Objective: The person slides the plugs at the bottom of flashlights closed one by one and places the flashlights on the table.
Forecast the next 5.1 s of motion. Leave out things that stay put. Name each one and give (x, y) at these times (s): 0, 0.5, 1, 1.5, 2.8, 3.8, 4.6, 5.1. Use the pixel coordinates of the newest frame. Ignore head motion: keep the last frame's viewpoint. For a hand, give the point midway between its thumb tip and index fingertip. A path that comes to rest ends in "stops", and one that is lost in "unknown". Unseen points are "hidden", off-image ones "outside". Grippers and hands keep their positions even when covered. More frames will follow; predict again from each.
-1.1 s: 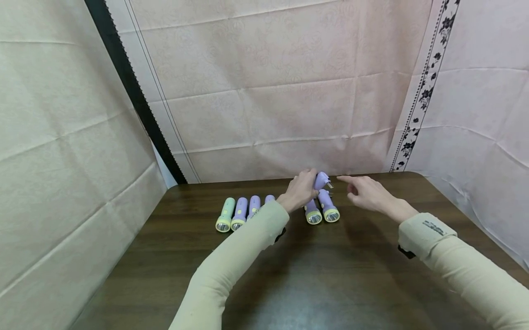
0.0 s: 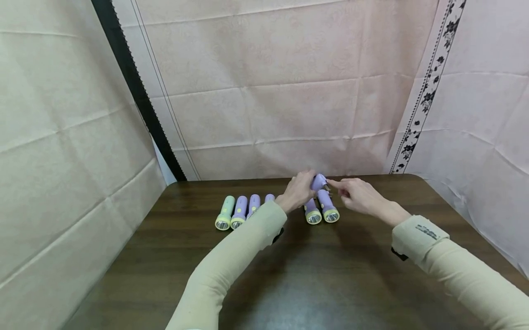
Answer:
purple flashlight with yellow rim: (313, 187) (312, 192) (311, 197) (311, 196) (289, 212) (294, 216) stops
purple flashlight with yellow rim: (312, 211) (312, 211) (312, 211) (312, 211) (312, 211) (312, 211) (310, 202) (311, 188)
left hand: (315, 186) (314, 188) (315, 192) (308, 187) (290, 201) (307, 193) (309, 193) (313, 183)
right hand: (333, 186) (329, 188) (327, 187) (324, 182) (323, 188) (334, 188) (347, 186) (348, 179)

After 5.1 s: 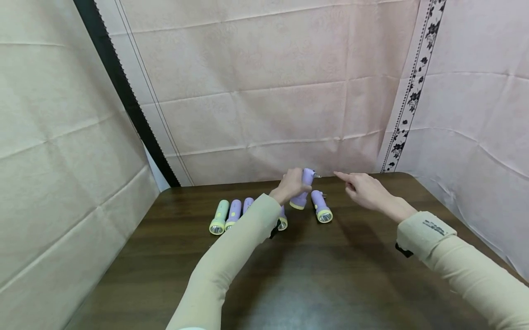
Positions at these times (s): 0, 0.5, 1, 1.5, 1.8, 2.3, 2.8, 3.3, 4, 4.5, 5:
purple flashlight with yellow rim: (303, 189) (303, 187) (306, 187) (308, 188) (309, 191) (308, 194) (296, 208) (294, 212) (301, 216) stops
purple flashlight with yellow rim: (321, 206) (321, 206) (321, 206) (321, 206) (321, 206) (321, 206) (321, 206) (321, 206) (321, 206) (322, 209) (321, 195)
left hand: (305, 184) (304, 185) (308, 185) (311, 186) (313, 189) (312, 187) (302, 190) (298, 198) (307, 196) (319, 194) (318, 187)
right hand: (339, 179) (333, 183) (325, 187) (322, 186) (322, 187) (323, 185) (325, 187) (327, 191) (333, 194) (343, 196) (348, 192)

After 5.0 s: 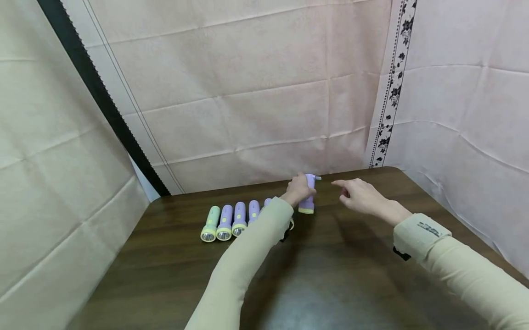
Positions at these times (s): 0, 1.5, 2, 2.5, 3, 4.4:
purple flashlight with yellow rim: (308, 193) (309, 193) (309, 193) (311, 195) (312, 197) (300, 211)
left hand: (307, 186) (312, 189) (312, 189) (314, 191) (316, 192) (304, 196)
right hand: (335, 189) (325, 188) stops

